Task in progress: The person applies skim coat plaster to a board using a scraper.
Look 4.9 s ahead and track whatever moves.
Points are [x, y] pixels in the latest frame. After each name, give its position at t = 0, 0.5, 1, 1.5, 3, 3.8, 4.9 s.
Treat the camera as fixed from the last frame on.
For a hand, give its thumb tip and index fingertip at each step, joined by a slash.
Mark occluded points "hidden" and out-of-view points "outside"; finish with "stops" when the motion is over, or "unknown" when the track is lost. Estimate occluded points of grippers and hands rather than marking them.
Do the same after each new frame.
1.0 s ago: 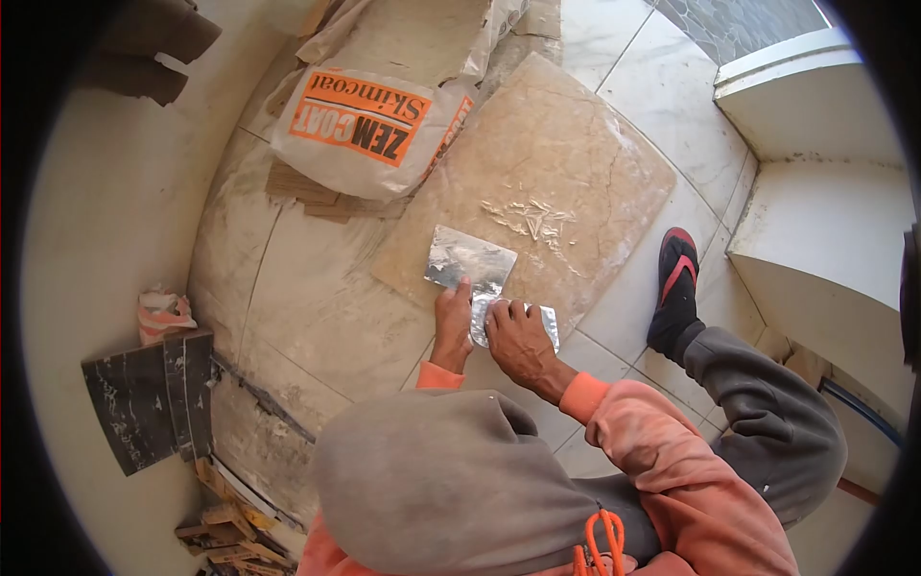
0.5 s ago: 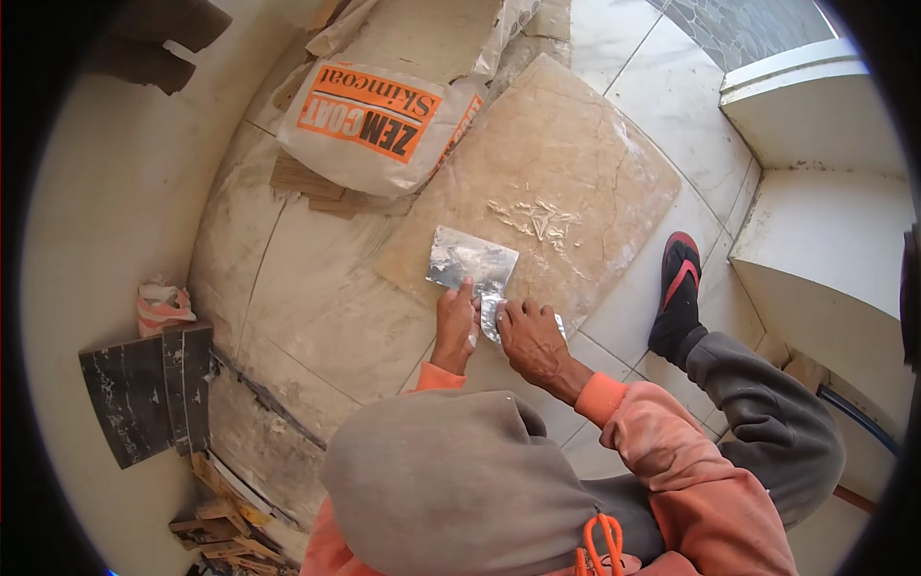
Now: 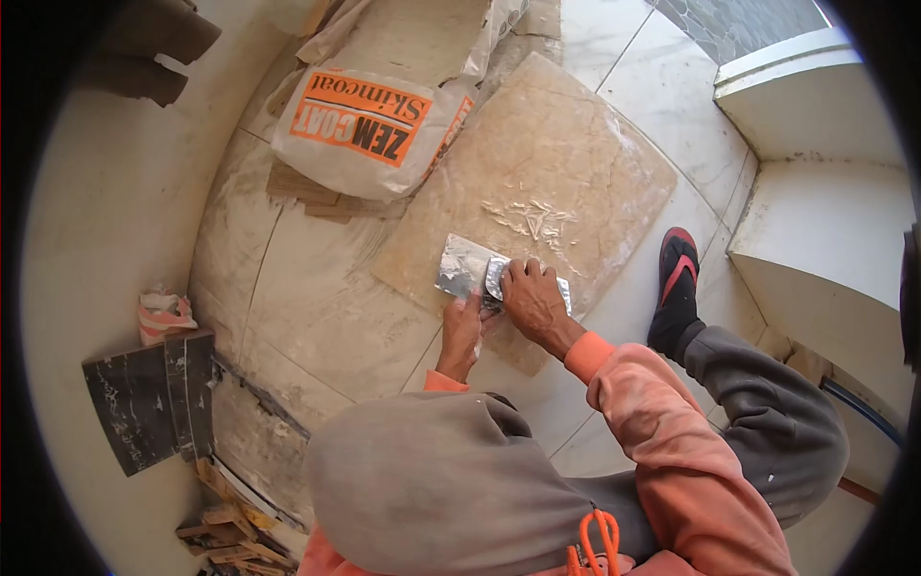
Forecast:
shiny silver scraper blade: [527, 287] [528, 295] [515, 301] [503, 280] [502, 285] [503, 278] [497, 278]
right hand: [510, 297]/[513, 286] [513, 302]/[515, 288] [499, 303]/[504, 290] [491, 295]/[492, 280] [481, 298]/[484, 290] [485, 290]/[487, 276] [478, 288]/[482, 274]

